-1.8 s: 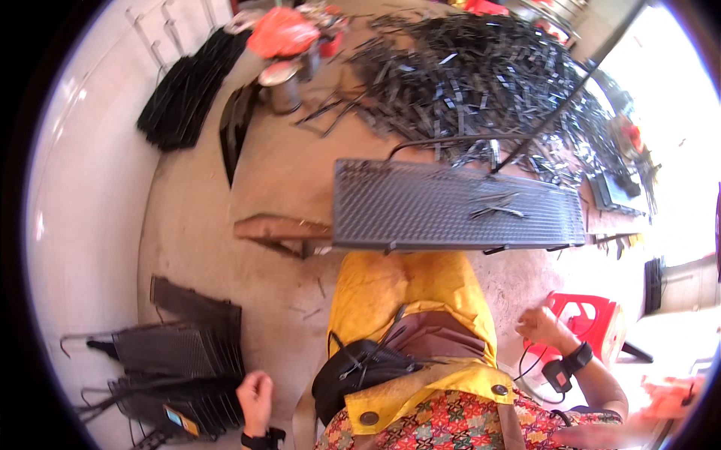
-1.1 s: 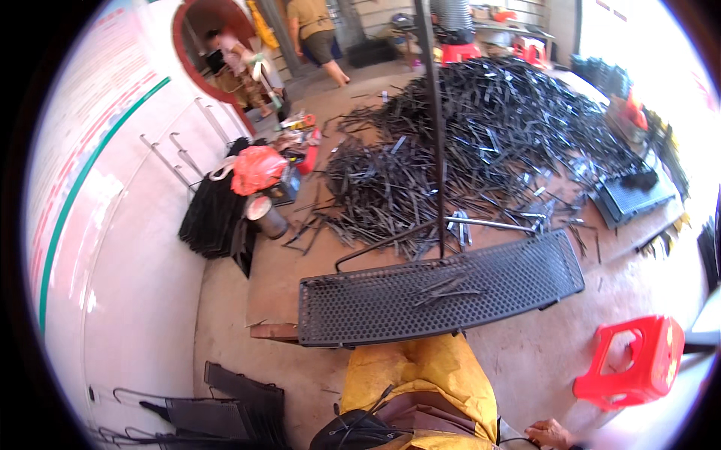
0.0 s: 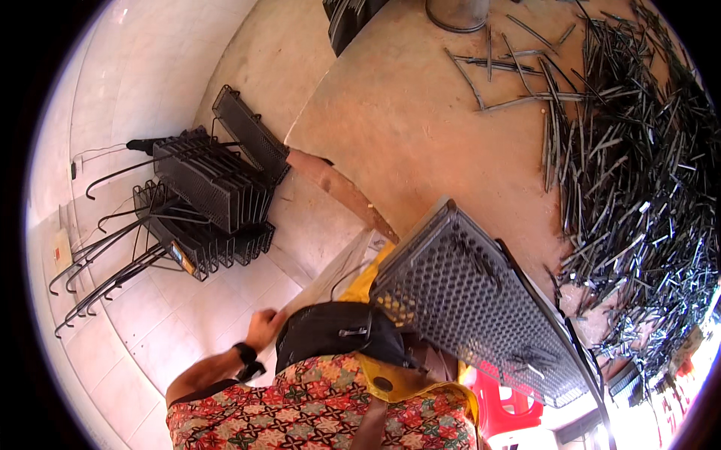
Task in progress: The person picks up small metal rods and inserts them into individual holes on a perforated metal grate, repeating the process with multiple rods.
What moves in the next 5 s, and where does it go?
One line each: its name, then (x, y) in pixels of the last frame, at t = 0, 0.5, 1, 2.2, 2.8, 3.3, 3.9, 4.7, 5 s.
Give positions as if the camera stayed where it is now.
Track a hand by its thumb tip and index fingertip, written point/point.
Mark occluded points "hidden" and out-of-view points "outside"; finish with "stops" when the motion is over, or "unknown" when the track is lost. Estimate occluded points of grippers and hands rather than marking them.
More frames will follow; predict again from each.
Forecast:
bunch of small dark metal rods: (532, 365) (532, 365) (532, 365) (532, 365) (532, 365) (502, 372) (512, 367) (391, 352) (393, 365)
left hand: (285, 313)/(279, 321) (299, 253)/(293, 260) (302, 218)/(298, 221) (267, 377)/(271, 371) (269, 381)/(276, 374) (249, 333)/(249, 332) (349, 355)/(366, 355) (395, 377)/(422, 363) (392, 368)/(405, 372)
right hand: (466, 370)/(471, 371) (472, 362)/(480, 367) (499, 350)/(511, 347) (559, 340)/(562, 329) (521, 381)/(539, 370) (502, 386)/(520, 380) (517, 382)/(523, 382) (390, 372)/(399, 365) (402, 400)/(404, 398)

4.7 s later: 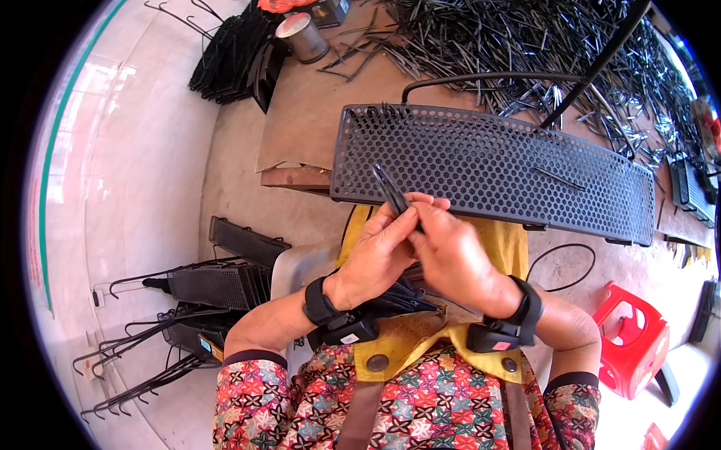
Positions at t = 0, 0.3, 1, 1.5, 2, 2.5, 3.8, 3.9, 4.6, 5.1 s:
bunch of small dark metal rods: (397, 199) (416, 223) (361, 209) (356, 213) (362, 213) (357, 221) (353, 221) (352, 222) (347, 215) (351, 219)
small dark metal rod: (558, 178) (558, 178) (514, 183) (407, 104) (393, 108) hidden hidden hidden hidden hidden
left hand: (413, 210)/(434, 198) (413, 221)/(431, 222) (371, 214)/(380, 213) (370, 222)/(380, 220) (375, 225)/(385, 224) (376, 226)/(387, 226) (374, 226)/(382, 221) (373, 227)/(383, 221) (362, 212)/(378, 211) (366, 224)/(379, 217)
right hand: (419, 235)/(418, 216) (452, 252)/(451, 246) (533, 155)/(540, 136) (435, 99)/(442, 81) (415, 117)/(406, 102) (394, 180)/(395, 173) (386, 182)/(383, 171) (386, 185)/(383, 174) (404, 236)/(394, 219) (391, 211)/(397, 187)

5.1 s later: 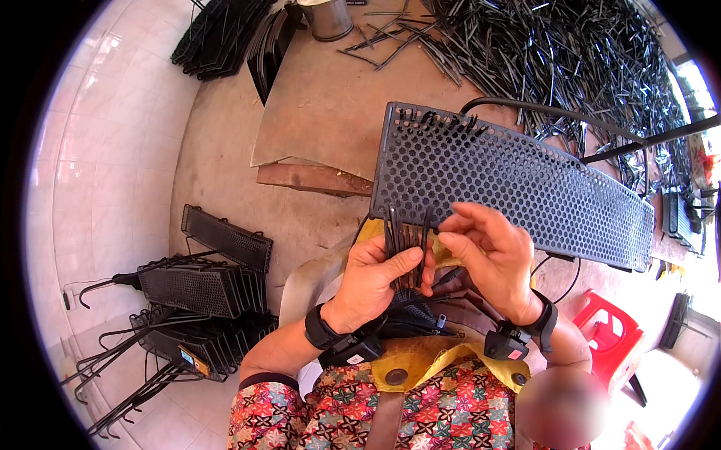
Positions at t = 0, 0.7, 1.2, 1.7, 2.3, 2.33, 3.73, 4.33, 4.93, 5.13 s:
bunch of small dark metal rods: (404, 250) (391, 237) (399, 242) (401, 240) (399, 237) (400, 237) (405, 249) (397, 236) (401, 243) (409, 247)
few small dark metal rods: hidden (462, 169) (425, 111) (425, 106) (406, 110) (405, 110) (403, 118) (403, 118) hidden hidden
small dark metal rod: hidden hidden hidden hidden hidden hidden (428, 227) (442, 111) hidden hidden
left hand: (415, 253)/(428, 244) (403, 236)/(419, 233) (409, 243)/(426, 240) (410, 241)/(427, 240) (408, 244)/(427, 240) (408, 244)/(427, 240) (418, 251)/(436, 240) (411, 242)/(427, 234) (412, 248)/(435, 242) (417, 258)/(445, 252)
right hand: (447, 241)/(456, 213) (495, 151)/(495, 136) (447, 98)/(450, 83) (448, 93)/(445, 77) (415, 104)/(414, 95) (415, 104)/(415, 97) (435, 209)/(432, 199) (459, 105)/(469, 82) (417, 196)/(414, 162) (422, 211)/(414, 198)

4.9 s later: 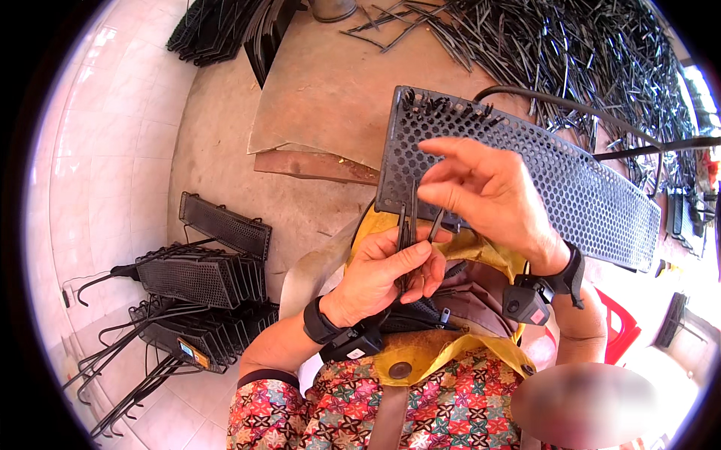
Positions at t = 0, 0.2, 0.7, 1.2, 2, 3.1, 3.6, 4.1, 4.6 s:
bunch of small dark metal rods: (409, 238) (419, 244) (403, 246) (415, 259) (419, 228) (407, 237) (406, 236) (408, 236) (408, 230)
small dark metal rod: hidden hidden hidden hidden hidden (518, 128) (445, 106) hidden hidden
small dark metal rod: hidden hidden hidden hidden hidden (429, 236) (429, 248) (449, 216) (469, 106)
left hand: (422, 244)/(445, 237) (427, 255)/(455, 248) (417, 236)/(448, 231) (426, 253)/(462, 265) (414, 237)/(439, 227) (422, 245)/(431, 239) (421, 243)/(430, 237) (422, 240)/(435, 233) (413, 234)/(430, 229)
right hand: (429, 190)/(426, 151) (434, 206)/(426, 191) (486, 215)/(490, 199) (445, 239)/(442, 207) (448, 309)/(432, 277) (526, 130)/(527, 117) (464, 106)/(457, 91) (470, 183)/(470, 167) (491, 95)/(498, 81)

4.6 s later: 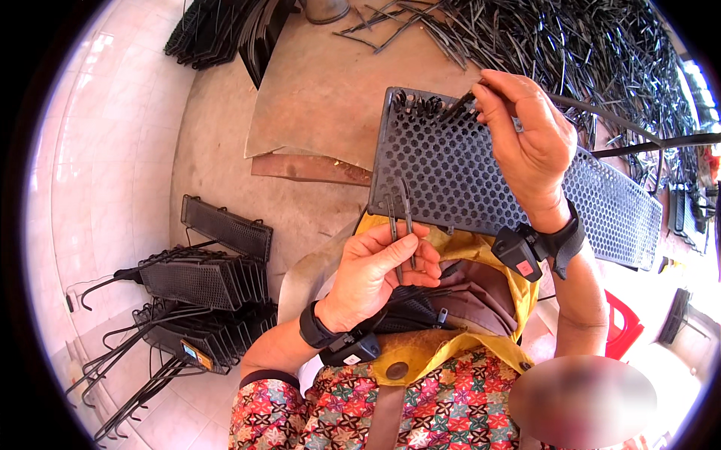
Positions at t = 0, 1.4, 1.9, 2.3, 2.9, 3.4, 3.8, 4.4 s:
small dark metal rod: hidden (407, 236) (492, 111) (465, 110) hidden hidden hidden hidden
left hand: (406, 237)/(424, 231) (405, 238)/(431, 231) (416, 247)/(439, 227) (367, 223)/(389, 207) (340, 195)/(346, 178) (349, 208)/(354, 188) (346, 204)/(354, 188) (341, 201)/(351, 188)
right hand: (480, 94)/(487, 80) (449, 158)/(454, 135) (516, 104)/(526, 95) (485, 126)/(481, 105) (545, 343)/(548, 341) (517, 365)/(521, 353) (532, 307)/(536, 292) (534, 288)/(534, 276)

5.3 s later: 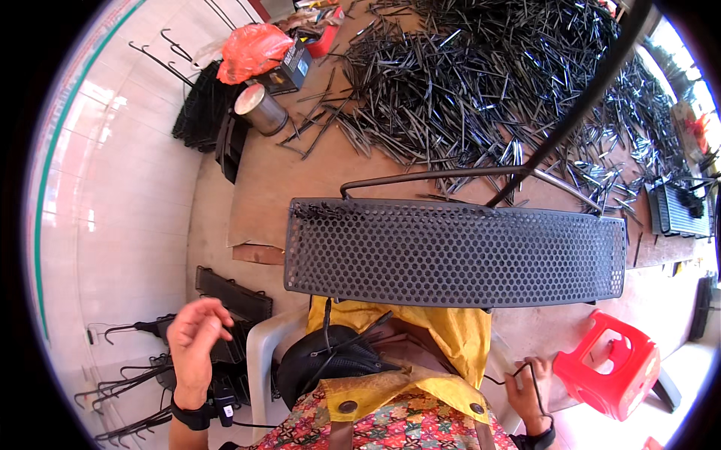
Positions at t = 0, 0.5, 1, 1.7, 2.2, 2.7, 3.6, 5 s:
left hand: (219, 324)/(224, 309) outside (348, 446)/(346, 435) (343, 329)/(345, 325) (290, 369)/(295, 369) (231, 192)/(229, 173) (274, 226)/(275, 215) (266, 252)/(270, 242)
right hand: (511, 379)/(520, 368) (500, 378)/(507, 369) (496, 382)/(502, 372) (502, 383)/(506, 369) (505, 377)/(509, 368) (514, 367)/(521, 364) (647, 253)/(664, 247) (689, 239)/(680, 223)

